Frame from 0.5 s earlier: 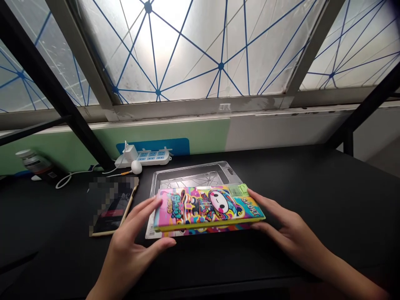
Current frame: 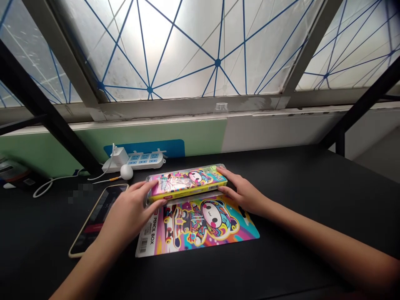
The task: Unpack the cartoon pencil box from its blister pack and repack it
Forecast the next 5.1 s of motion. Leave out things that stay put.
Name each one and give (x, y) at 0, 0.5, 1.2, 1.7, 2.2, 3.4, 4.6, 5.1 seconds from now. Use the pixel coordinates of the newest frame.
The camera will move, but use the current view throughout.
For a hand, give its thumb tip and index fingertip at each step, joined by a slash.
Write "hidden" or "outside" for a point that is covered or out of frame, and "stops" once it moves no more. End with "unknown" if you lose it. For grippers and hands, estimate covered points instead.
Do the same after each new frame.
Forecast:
green cartoon pencil box: (188, 182) (189, 184) (192, 183) (183, 183) (181, 192) (183, 201) (194, 205) (197, 207)
clear plastic blister tray: (189, 192) (189, 192) (194, 182) (186, 183) (182, 191) (183, 201) (194, 206) (197, 208)
printed cartoon backing card: (197, 223) (197, 223) (193, 225) (207, 234) (231, 237) (260, 201) (258, 215) (259, 209)
left hand: (163, 196)/(156, 177) (164, 196)/(159, 183) (188, 197)/(182, 176) (181, 198)/(174, 177) (177, 193)/(176, 187) (183, 202)/(185, 187) (202, 215)/(202, 192) (158, 177)/(168, 171)
right hand: (220, 186)/(216, 167) (217, 195)/(213, 173) (224, 263)/(198, 214) (213, 217)/(211, 203) (229, 197)/(240, 199) (229, 185)/(230, 184) (223, 191)/(228, 192) (229, 189)/(232, 187)

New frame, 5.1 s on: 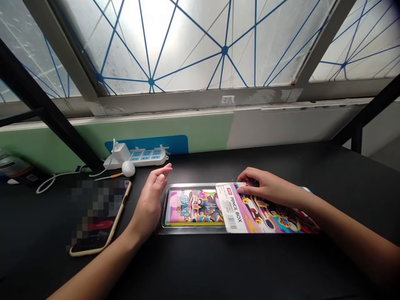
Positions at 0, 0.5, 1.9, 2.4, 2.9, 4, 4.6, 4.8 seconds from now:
green cartoon pencil box: (203, 208) hidden hidden (202, 182) (200, 206) (210, 200) (205, 204) (206, 212)
clear plastic blister tray: (203, 209) (161, 213) hidden (204, 180) (202, 210) (213, 200) (207, 207) (207, 214)
printed cartoon backing card: (270, 210) (220, 207) (216, 199) (209, 197) (204, 229) (214, 178) (208, 192) (213, 196)
left hand: (160, 175)/(171, 169) (146, 176)/(163, 167) (167, 174)/(165, 175) (145, 168)/(155, 187) (179, 228)/(188, 193) (185, 215)/(199, 182) (185, 208)/(187, 202) (190, 214)/(188, 206)
right hand: (237, 188)/(239, 186) (186, 191)/(195, 185) (229, 188)/(240, 177) (234, 192)/(249, 188) (231, 218)/(226, 206) (236, 207)/(230, 173) (237, 202)/(228, 197) (231, 204)/(220, 197)

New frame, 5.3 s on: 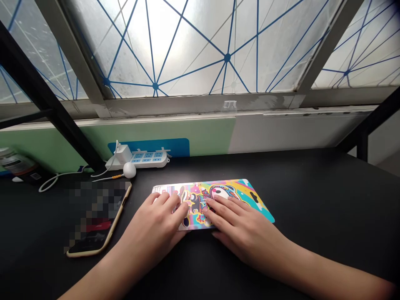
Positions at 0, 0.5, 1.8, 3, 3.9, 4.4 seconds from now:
green cartoon pencil box: hidden hidden hidden (186, 194) (194, 185) (190, 186)
clear plastic blister tray: hidden hidden (124, 214) (170, 215) (194, 196) (197, 206)
printed cartoon backing card: (209, 204) (208, 201) (241, 196) (298, 206) (210, 228) (207, 229)
left hand: (183, 224)/(186, 212) (196, 226)/(187, 187) (197, 211)/(190, 183) (183, 199)/(181, 182) (189, 189)/(186, 174) (182, 188)/(180, 178)
right hand: (217, 228)/(203, 211) (205, 242)/(195, 210) (203, 232)/(189, 198) (271, 210)/(245, 195) (165, 273)/(161, 238) (209, 183)/(210, 178)

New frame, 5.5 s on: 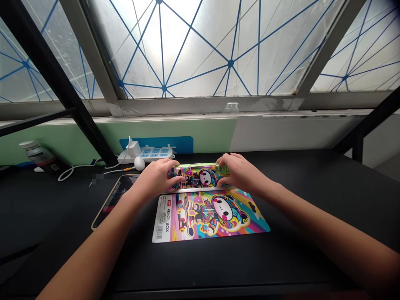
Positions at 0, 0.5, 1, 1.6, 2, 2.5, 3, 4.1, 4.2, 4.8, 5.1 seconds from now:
green cartoon pencil box: (197, 177) (206, 218) (209, 221) (211, 219) (209, 216) (213, 217) (210, 215) (203, 220) (206, 219) (211, 215) (210, 216)
left hand: (183, 178)/(180, 166) (170, 230)/(183, 222) (173, 238)/(169, 200) (171, 236)/(156, 191) (171, 228)/(167, 203) (175, 228)/(177, 211) (173, 232)/(169, 199) (156, 224)/(170, 203) (156, 222)/(167, 202) (157, 224)/(169, 199) (169, 232)/(164, 195)
right hand: (217, 182)/(219, 169) (249, 223)/(235, 223) (244, 235)/(238, 208) (248, 188)/(246, 188) (261, 225)/(243, 196) (251, 205)/(251, 216) (246, 201)/(249, 198) (213, 214)/(209, 216) (226, 249)/(226, 254) (263, 231)/(249, 203) (253, 230)/(248, 195)

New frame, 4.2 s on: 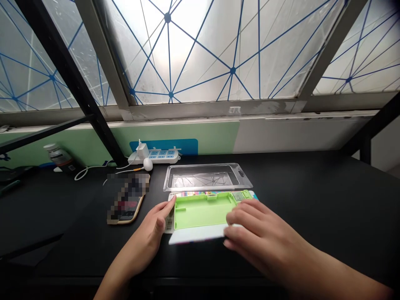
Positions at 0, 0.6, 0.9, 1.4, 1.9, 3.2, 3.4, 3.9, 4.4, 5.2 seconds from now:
green cartoon pencil box: (211, 212) (215, 210) (215, 211) (212, 169) (205, 175) (192, 177) (193, 176) (191, 175) (190, 172) (193, 183)
clear plastic blister tray: (206, 177) (206, 177) (206, 177) (206, 177) (206, 177) (197, 172) (198, 172) (193, 173) (189, 169) (194, 181)
printed cartoon backing card: (211, 194) (211, 194) (211, 194) (211, 194) (211, 194) (216, 211) (215, 213) (222, 222) (243, 194) (256, 190)
left hand: (166, 214)/(175, 198) (167, 216)/(176, 196) (177, 225)/(171, 192) (186, 176)/(179, 157) (185, 182)/(179, 169) (188, 189)/(184, 177) (189, 188)/(187, 169) (192, 183)/(190, 173) (194, 183)/(192, 174) (196, 190)/(200, 178)
right hand: (229, 237)/(229, 241) (265, 227)/(252, 200) (256, 226)/(250, 193) (246, 184)/(245, 163) (233, 181)/(229, 167) (227, 232)/(216, 203) (223, 224)/(219, 203) (222, 203)/(228, 201) (236, 175)/(249, 182) (238, 177)/(242, 180)

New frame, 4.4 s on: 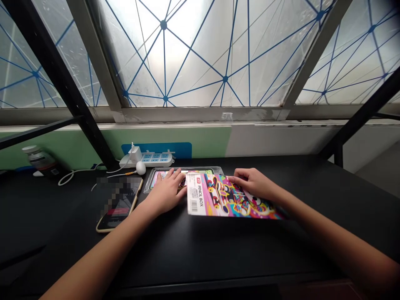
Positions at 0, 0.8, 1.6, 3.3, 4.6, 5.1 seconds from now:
green cartoon pencil box: (184, 176) (187, 187) (186, 188) hidden (197, 181) (202, 194)
clear plastic blister tray: (184, 174) (187, 187) (190, 187) hidden (199, 176) (203, 193)
printed cartoon backing card: (234, 197) (247, 194) (256, 192) (212, 198) (200, 190) (203, 212)
left hand: (188, 187)/(186, 178) (190, 194)/(194, 182) (190, 197)/(194, 184) (166, 169)/(170, 164) (165, 166)/(174, 176) (194, 203)/(191, 184)
right hand: (228, 179)/(240, 186) (230, 181)/(233, 183) (237, 179)/(243, 181) (186, 189)/(189, 180) (224, 187)/(228, 188) (215, 209)/(216, 211)

